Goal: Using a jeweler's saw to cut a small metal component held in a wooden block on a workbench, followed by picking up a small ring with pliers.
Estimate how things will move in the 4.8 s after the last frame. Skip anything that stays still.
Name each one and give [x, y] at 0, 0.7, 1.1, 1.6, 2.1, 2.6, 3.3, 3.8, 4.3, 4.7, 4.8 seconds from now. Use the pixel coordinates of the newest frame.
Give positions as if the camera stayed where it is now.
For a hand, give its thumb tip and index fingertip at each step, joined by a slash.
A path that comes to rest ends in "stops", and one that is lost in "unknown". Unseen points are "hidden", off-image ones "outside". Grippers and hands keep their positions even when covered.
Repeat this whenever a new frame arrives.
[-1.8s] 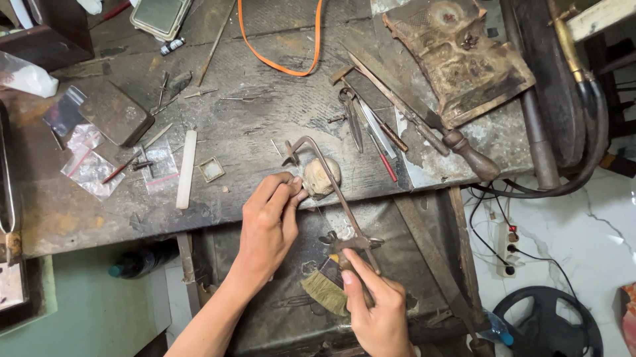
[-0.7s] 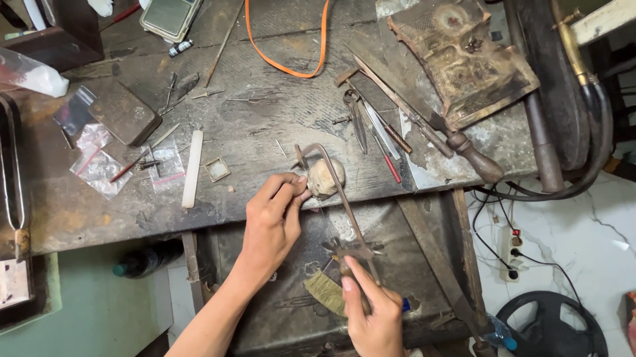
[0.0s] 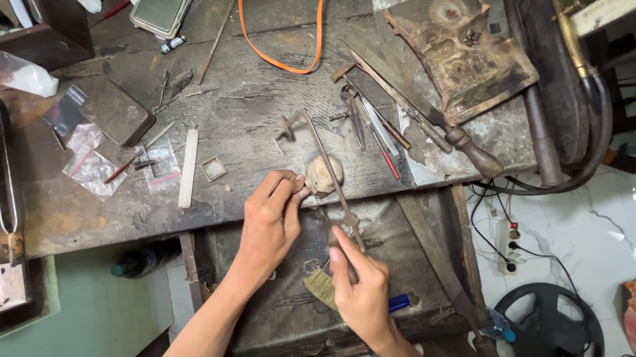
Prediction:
jeweler's saw: [337, 186] [340, 195] [342, 201] [345, 209] [343, 207] [344, 205] [338, 195] [343, 202] [336, 186] [337, 193] [333, 185]
right hand: [333, 254]/[335, 229] [337, 266]/[340, 241] [336, 272]/[340, 249] [337, 281]/[342, 259] [337, 281]/[343, 257] [338, 281]/[342, 256] [331, 268]/[335, 244] [335, 276]/[340, 253] [332, 258]/[335, 232] [333, 265]/[338, 241] [331, 259]/[334, 233]

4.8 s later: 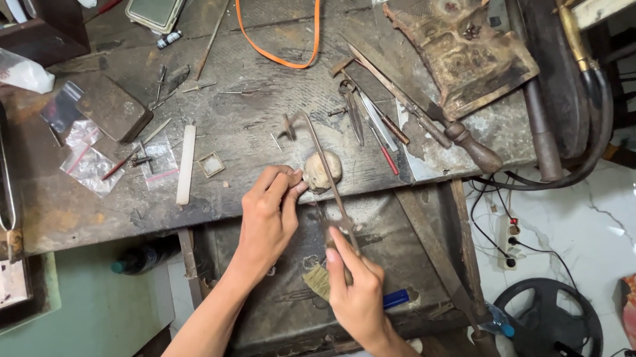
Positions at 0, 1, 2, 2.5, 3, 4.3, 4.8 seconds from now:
jeweler's saw: [331, 181] [343, 206] [337, 188] [331, 180] [333, 196] [333, 196] [336, 206]
right hand: [329, 255]/[332, 229] [337, 282]/[339, 257] [333, 260]/[336, 236] [325, 254]/[330, 230] [326, 271]/[330, 247] [323, 270]/[328, 248] [327, 276]/[333, 256]

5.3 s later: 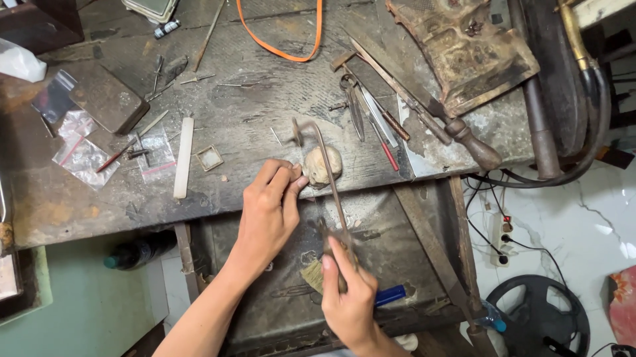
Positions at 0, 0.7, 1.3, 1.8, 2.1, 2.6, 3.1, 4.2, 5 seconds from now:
jeweler's saw: [334, 191] [337, 210] [372, 198] [369, 199] [355, 194] [338, 180] [336, 178] [338, 184] [340, 191]
left hand: [298, 176]/[296, 185] [300, 176]/[296, 186] [298, 176]/[302, 167] [312, 182]/[300, 182] [312, 182]/[307, 168] [300, 178]/[304, 169] [299, 175]/[304, 175] [300, 176]/[299, 185] [301, 175]/[300, 182]
right hand: [325, 262]/[330, 241] [328, 277]/[335, 259] [354, 267]/[360, 250] [353, 270]/[359, 251] [348, 271]/[352, 248] [334, 253]/[338, 232] [331, 250]/[334, 228] [334, 258]/[336, 233] [336, 265]/[339, 241]

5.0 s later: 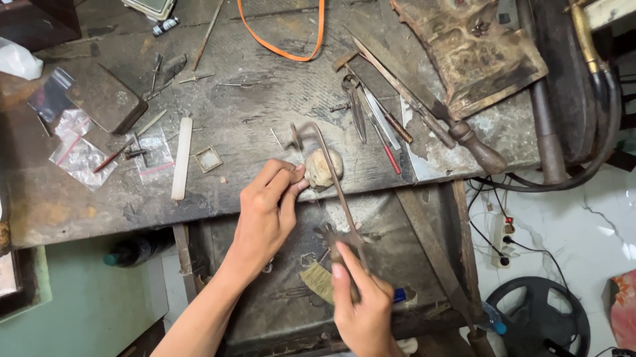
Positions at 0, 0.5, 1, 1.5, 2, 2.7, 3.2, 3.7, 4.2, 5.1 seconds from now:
jeweler's saw: [341, 195] [332, 174] [331, 172] [342, 199] [337, 187] [342, 203] [339, 198] [335, 188] [331, 180] [341, 202]
right hand: [335, 271]/[339, 246] [328, 250]/[331, 225] [328, 250]/[330, 225] [335, 274]/[339, 250] [331, 262]/[335, 237] [334, 279]/[339, 255] [328, 271]/[331, 248] [331, 260]/[336, 237] [326, 253]/[332, 228] [335, 274]/[341, 252]

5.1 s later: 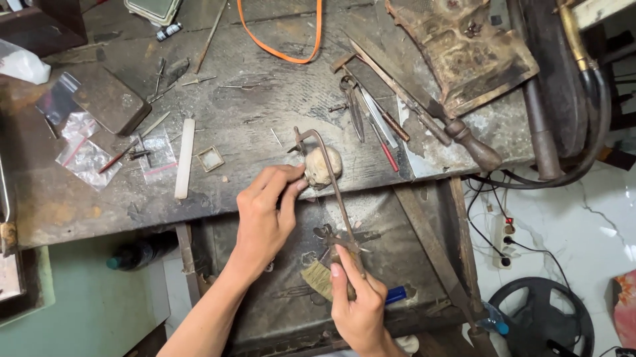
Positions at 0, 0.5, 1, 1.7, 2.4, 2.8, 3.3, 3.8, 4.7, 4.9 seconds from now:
jeweler's saw: [340, 199] [336, 178] [338, 192] [333, 171] [341, 190] [342, 192] [332, 177] [334, 186] [401, 196] [401, 195]
left hand: [299, 180]/[303, 174] [298, 180]/[303, 177] [299, 179]/[302, 181] [299, 177]/[298, 186] [301, 176]/[298, 186] [301, 174]/[298, 186] [300, 177]/[297, 187] [300, 176]/[297, 191] [308, 180]/[303, 171] [306, 181]/[303, 169]
right hand: [334, 269]/[340, 248] [334, 251]/[336, 225] [338, 267]/[340, 241] [330, 243]/[332, 218] [333, 263]/[337, 238] [335, 265]/[338, 241] [329, 248]/[332, 225] [327, 256]/[330, 235] [369, 259]/[376, 242] [369, 259]/[378, 241]

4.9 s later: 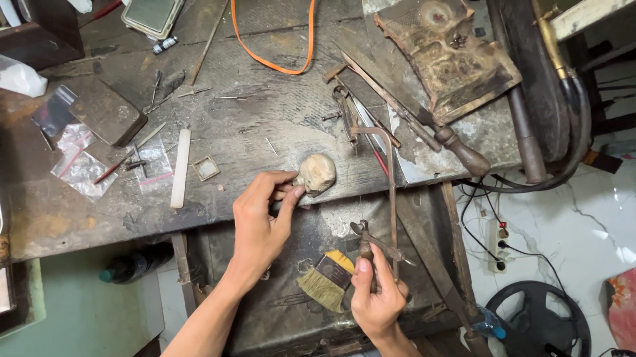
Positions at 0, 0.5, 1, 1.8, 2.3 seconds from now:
small silver ring: [299, 182] [295, 183] [297, 186] [280, 183] [279, 181]
left hand: [299, 189]/[296, 177] [295, 191]/[289, 170] [295, 195]/[282, 165] [275, 192]/[274, 168] [276, 200]/[280, 174]

